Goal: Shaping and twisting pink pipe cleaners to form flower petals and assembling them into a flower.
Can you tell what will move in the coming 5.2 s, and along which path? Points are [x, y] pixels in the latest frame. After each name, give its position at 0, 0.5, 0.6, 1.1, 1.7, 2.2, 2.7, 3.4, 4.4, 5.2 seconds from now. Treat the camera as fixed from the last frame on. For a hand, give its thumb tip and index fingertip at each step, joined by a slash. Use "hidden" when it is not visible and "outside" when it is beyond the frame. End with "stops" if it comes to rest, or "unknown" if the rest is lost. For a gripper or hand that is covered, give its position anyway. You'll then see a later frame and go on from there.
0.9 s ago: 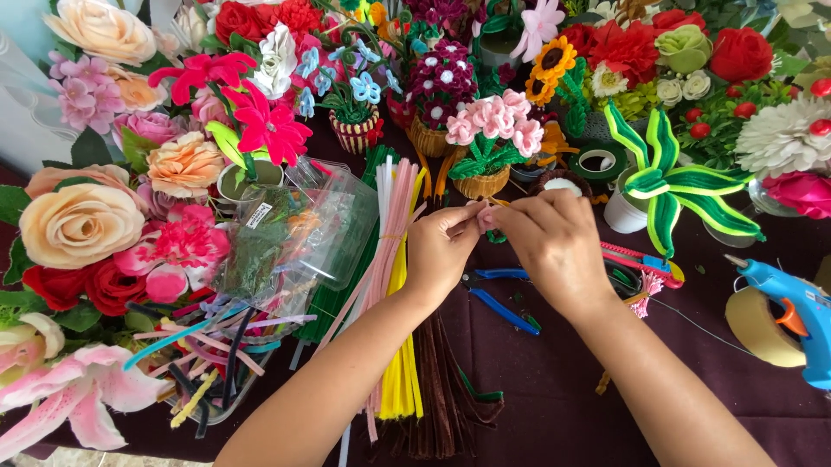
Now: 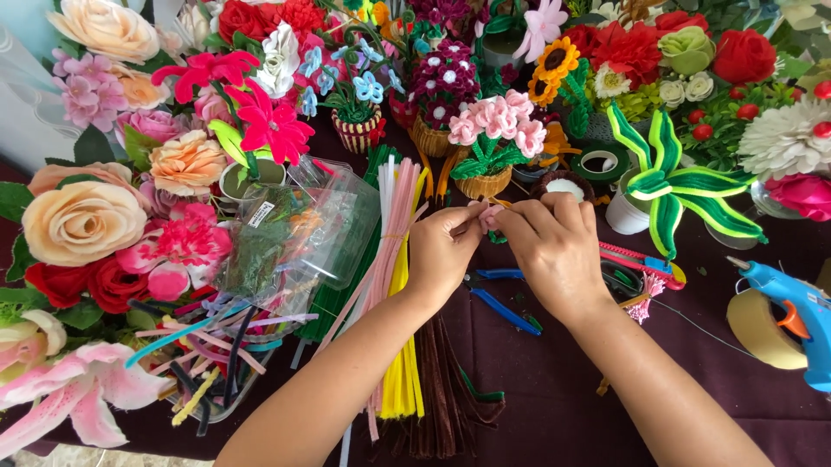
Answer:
left hand: [478, 219]/[489, 201] [477, 220]/[483, 197] [477, 217]/[486, 199] [481, 214]/[492, 201] [492, 208]/[487, 184] [489, 207]/[487, 183] [490, 204]/[489, 186] [491, 206]/[475, 166] [484, 200]/[486, 175] [485, 204]/[485, 178]
right hand: [499, 211]/[506, 220] [508, 206]/[509, 200] [503, 216]/[502, 207] [499, 217]/[497, 215] [501, 209]/[506, 188] [497, 214]/[501, 196] [500, 210]/[498, 194] [497, 214]/[504, 190] stops

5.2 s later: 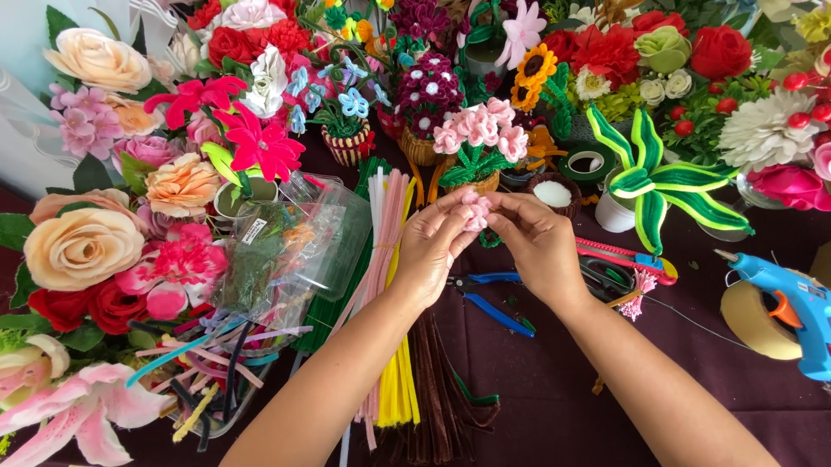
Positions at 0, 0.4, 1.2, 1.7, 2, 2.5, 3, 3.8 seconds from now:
left hand: [470, 210]/[470, 185] [466, 206]/[466, 183] [454, 205]/[464, 184] [461, 221]/[456, 178] [468, 220]/[455, 179] [476, 221]/[476, 202] stops
right hand: [490, 215]/[488, 197] [488, 215]/[492, 183] [471, 245]/[486, 184] [476, 232]/[481, 195] [474, 230]/[480, 195] [472, 230]/[477, 194] [480, 224]/[487, 187] [475, 256]/[479, 184]

